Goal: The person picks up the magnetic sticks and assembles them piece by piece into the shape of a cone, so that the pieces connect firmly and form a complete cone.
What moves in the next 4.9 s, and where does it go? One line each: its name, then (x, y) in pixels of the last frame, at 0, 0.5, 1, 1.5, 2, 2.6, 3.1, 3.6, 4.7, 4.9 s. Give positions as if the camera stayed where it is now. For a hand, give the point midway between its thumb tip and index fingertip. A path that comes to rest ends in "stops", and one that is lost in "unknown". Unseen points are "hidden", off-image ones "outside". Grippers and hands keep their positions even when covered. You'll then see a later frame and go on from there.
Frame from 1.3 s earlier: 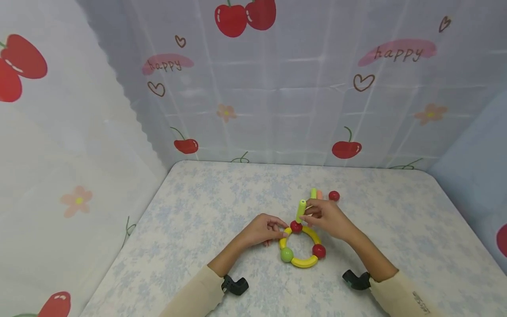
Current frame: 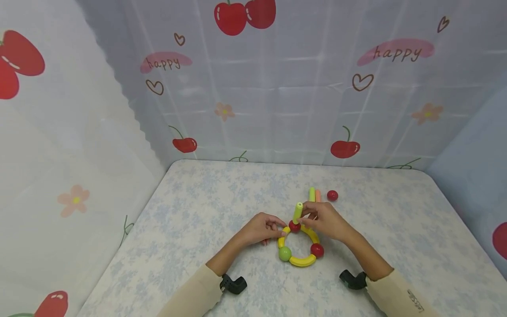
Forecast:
light green magnetic stick: (298, 213) (298, 213) (300, 214) (310, 215) (312, 217) (320, 223) (322, 236) (320, 240) stops
left hand: (289, 232) (287, 237) (287, 246) (283, 238) (282, 236) (287, 230) (293, 223) (295, 224) (290, 230) (290, 230)
right hand: (300, 221) (302, 227) (308, 229) (315, 238) (316, 228) (319, 236) (326, 248) (328, 242) (321, 198) (321, 199)

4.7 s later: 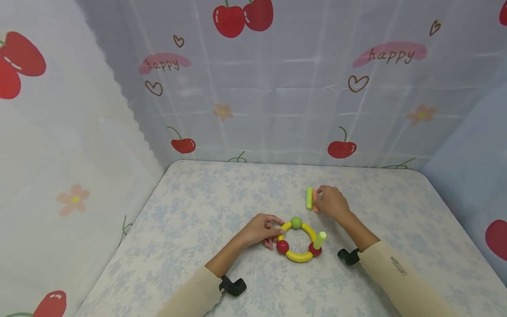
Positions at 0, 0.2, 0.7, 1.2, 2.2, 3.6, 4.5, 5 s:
pink magnetic stick: (315, 201) (316, 201) (316, 201) (318, 203) (308, 204) (299, 211) (300, 211) (310, 214)
right hand: (319, 198) (319, 199) (318, 201) (319, 200) (310, 203) (300, 214) (303, 221) (312, 224)

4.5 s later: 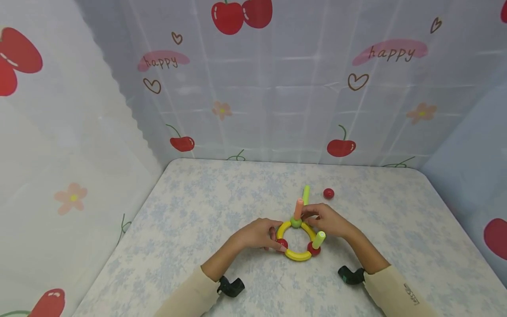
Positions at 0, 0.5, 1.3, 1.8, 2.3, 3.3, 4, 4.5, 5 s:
light green magnetic stick: (318, 240) (315, 246) (292, 245) (280, 235) stops
pink magnetic stick: (299, 210) (309, 212) (324, 230) (319, 241) stops
light green magnetic stick: (306, 195) (306, 195) (306, 195) (306, 195) (306, 195) (306, 197) (305, 197) (306, 199) (303, 207)
left hand: (287, 236) (286, 234) (291, 224) (296, 221) (289, 227) stops
right hand: (302, 219) (311, 223) (327, 236) (326, 248) (322, 219) (310, 198) (308, 202) (308, 204) (305, 213)

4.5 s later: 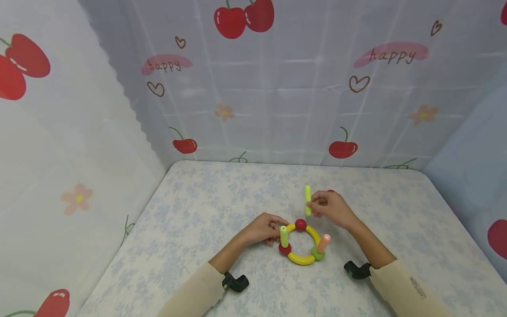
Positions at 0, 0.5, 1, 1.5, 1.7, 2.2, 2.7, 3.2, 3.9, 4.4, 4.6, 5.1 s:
light green magnetic stick: (308, 201) (305, 208) (305, 211) stops
red magnetic ball: (331, 192) (331, 192) (331, 192) (331, 192) (331, 192) (331, 192) (331, 193) (331, 195) (331, 206) (330, 207) (329, 205) (327, 200)
right hand: (310, 205) (307, 214) (307, 216) (306, 218) (306, 218) (315, 211) (327, 201) (332, 196) (331, 206) (330, 208) (330, 206) (328, 200)

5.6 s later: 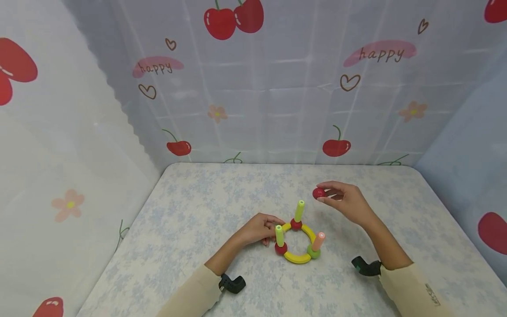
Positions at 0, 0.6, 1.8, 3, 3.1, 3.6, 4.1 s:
red magnetic ball: (318, 194) (310, 193) (304, 198) (301, 203) (300, 204) (298, 210) (295, 216)
right hand: (320, 194) (312, 194) (306, 198) (304, 202) (304, 203) (303, 210) (299, 216)

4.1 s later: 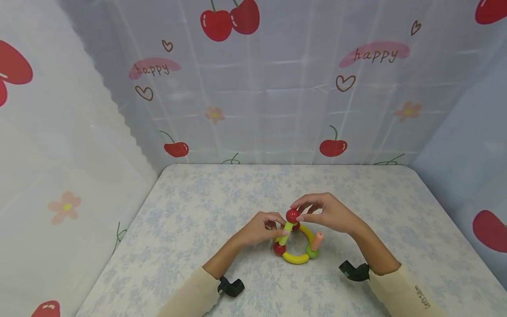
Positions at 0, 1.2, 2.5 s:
pink magnetic stick: (317, 241) (315, 240) (306, 237)
right hand: (297, 216) (317, 238) (304, 233)

